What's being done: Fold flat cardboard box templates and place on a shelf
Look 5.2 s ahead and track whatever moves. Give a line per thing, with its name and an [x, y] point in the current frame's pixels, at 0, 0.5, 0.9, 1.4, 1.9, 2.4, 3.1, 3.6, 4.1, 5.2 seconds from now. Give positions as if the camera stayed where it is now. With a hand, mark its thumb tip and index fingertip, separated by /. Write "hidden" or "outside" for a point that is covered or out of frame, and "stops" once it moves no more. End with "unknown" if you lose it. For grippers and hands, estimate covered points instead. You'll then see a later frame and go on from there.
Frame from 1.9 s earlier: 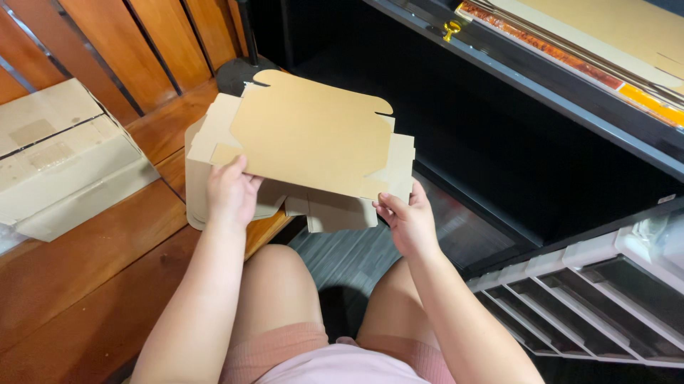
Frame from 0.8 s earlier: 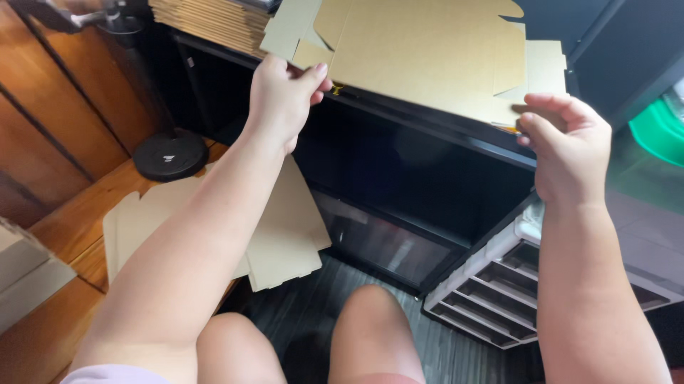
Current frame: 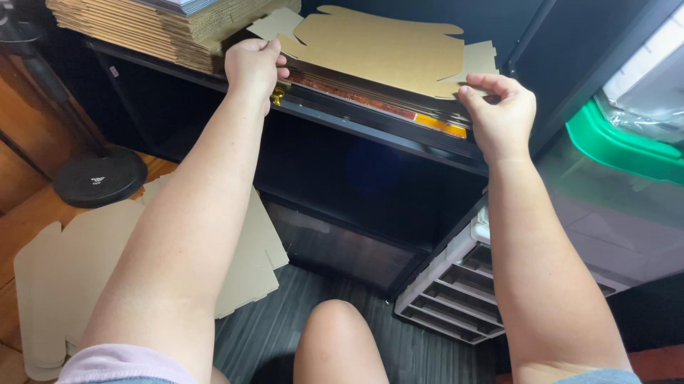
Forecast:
flat cardboard box template: [376, 51] [377, 62] [379, 63] [377, 70] stops
flat cardboard box template: [102, 256] [102, 256] [102, 256] [102, 256] [102, 256] [102, 256] [102, 256] [102, 256] [102, 256] [97, 278]
left hand: [275, 42]/[283, 52] [285, 53]/[283, 64] [285, 58]/[281, 65] [254, 148]/[252, 105] [190, 291]/[191, 252] [147, 315]/[166, 273] [28, 372]/[36, 353] [72, 351]/[20, 346] [71, 349]/[27, 346] [70, 352]/[33, 344]
right hand: [461, 89]/[467, 79] [459, 104]/[465, 99] [458, 105]/[463, 102] [436, 121]/[447, 106] [341, 275]/[332, 254] [282, 274]/[279, 261] [318, 255]/[309, 246] [289, 245]/[293, 236] [285, 254]/[291, 241] [279, 258]/[286, 243]

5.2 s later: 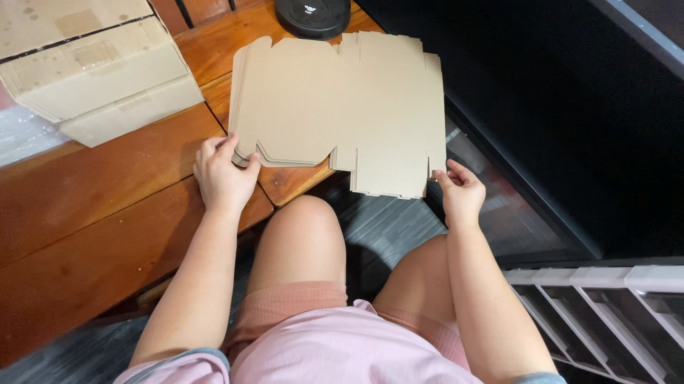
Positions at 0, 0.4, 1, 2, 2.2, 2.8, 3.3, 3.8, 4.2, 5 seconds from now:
flat cardboard box template: [340, 109] [344, 110] [355, 111] [365, 109] [364, 109] [367, 109] [387, 102] [357, 103] [359, 104] [388, 107]
left hand: [256, 158]/[237, 137] [258, 159]/[240, 138] [262, 158]/[240, 137] [294, 134]/[264, 105] [288, 128]/[256, 106] [271, 113]/[263, 104] [293, 115]/[277, 103] [290, 125]/[286, 106] [314, 136]/[312, 122] [387, 145]/[372, 132]
right hand: [436, 173]/[449, 163] [437, 168]/[454, 157] [454, 165]/[465, 158] [461, 169]/[471, 161] [455, 168]/[468, 160] [465, 167]/[476, 160] [476, 141]/[497, 125] [373, 169]/[382, 128] [381, 174]/[377, 165] [398, 176]/[417, 153]

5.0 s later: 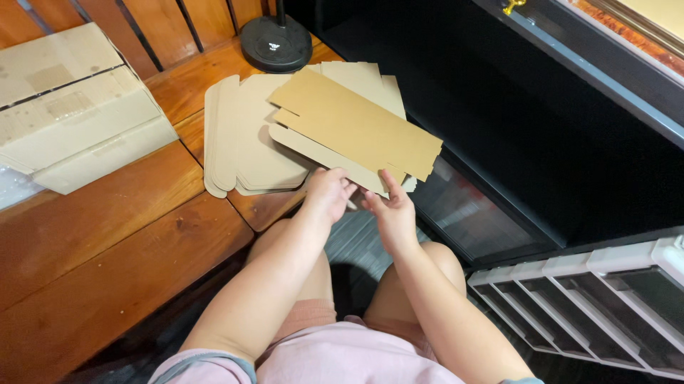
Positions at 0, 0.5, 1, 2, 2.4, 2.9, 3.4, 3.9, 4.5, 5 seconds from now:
flat cardboard box template: [351, 133] [359, 136] [361, 120] outside outside outside outside outside outside outside
left hand: [356, 166]/[342, 155] [307, 151]/[301, 130] [287, 163]/[283, 132] outside outside outside outside outside outside [286, 157]/[278, 144]
right hand: [369, 194]/[385, 171] [398, 185]/[409, 170] [408, 189]/[428, 162] outside outside outside outside outside outside [458, 143]/[464, 137]

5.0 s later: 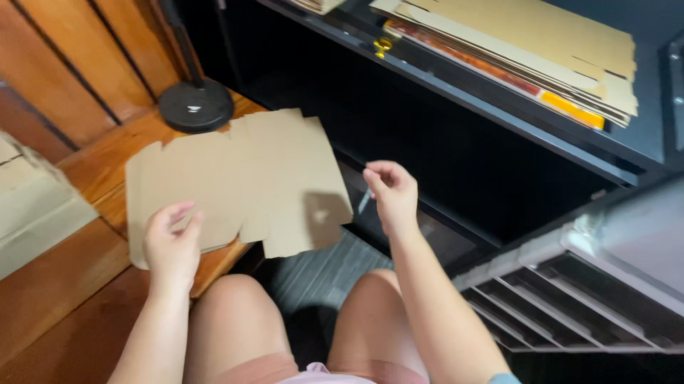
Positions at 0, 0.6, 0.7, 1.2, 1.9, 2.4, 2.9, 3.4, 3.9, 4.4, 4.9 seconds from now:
flat cardboard box template: [244, 187] [244, 187] [244, 187] [152, 214] [147, 214] [144, 211] [144, 209] [162, 202] [164, 198] stops
left hand: [202, 217]/[192, 205] [147, 263]/[123, 250] [155, 258]/[124, 244] [157, 260]/[131, 243] [151, 249]/[128, 239] [132, 238]/[136, 240] [149, 243]/[142, 248] [147, 241]/[142, 246] [148, 241]/[137, 240] [152, 242]/[137, 238] [154, 242]/[138, 238]
right hand: [365, 173]/[370, 167] [343, 211]/[351, 203] [346, 210]/[353, 202] [342, 213]/[350, 202] [341, 215]/[349, 203] [343, 211]/[350, 202] [341, 209]/[352, 195] [337, 215]/[358, 195] stops

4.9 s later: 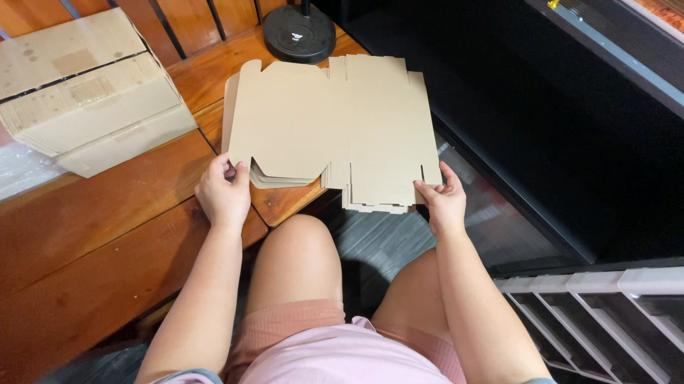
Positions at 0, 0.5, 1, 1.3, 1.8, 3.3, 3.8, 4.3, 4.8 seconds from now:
flat cardboard box template: [333, 124] [332, 123] [345, 114] [381, 109] [409, 118] [385, 90] [379, 110] [475, 84] outside
left hand: [245, 165]/[232, 158] [243, 163]/[230, 155] [278, 120]/[264, 106] [361, 113]/[361, 108] [361, 150]/[348, 143] [391, 138]/[361, 122] [310, 110]/[295, 94] [312, 114]/[303, 98] outside
right hand: [418, 182]/[443, 166] [418, 182]/[443, 166] [417, 180]/[443, 162] [418, 180]/[442, 163] [420, 177]/[442, 162] [406, 168]/[424, 160] [429, 181]/[452, 161] [546, 211]/[598, 160] outside

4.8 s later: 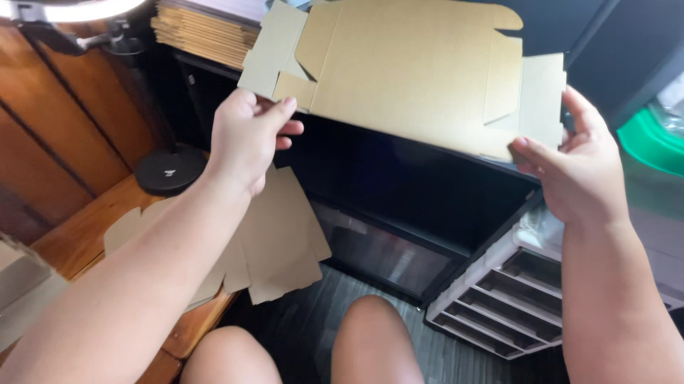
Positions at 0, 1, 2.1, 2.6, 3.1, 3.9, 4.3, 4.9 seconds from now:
flat cardboard box template: [406, 75] [434, 64] [438, 74] [429, 76] stops
left hand: [290, 100]/[285, 104] [345, 63]/[343, 69] [342, 69]/[307, 54] [363, 205]/[358, 191] [281, 253]/[325, 250] [221, 243]/[303, 202] [381, 326]/[407, 276] [310, 287]/[301, 280]
right hand: [518, 140]/[548, 83] [509, 97]/[514, 90] [512, 98]/[534, 86] [327, 254]/[325, 237] [271, 321]/[257, 286] [259, 351]/[246, 332] [401, 356]/[366, 377] [257, 347]/[252, 330]

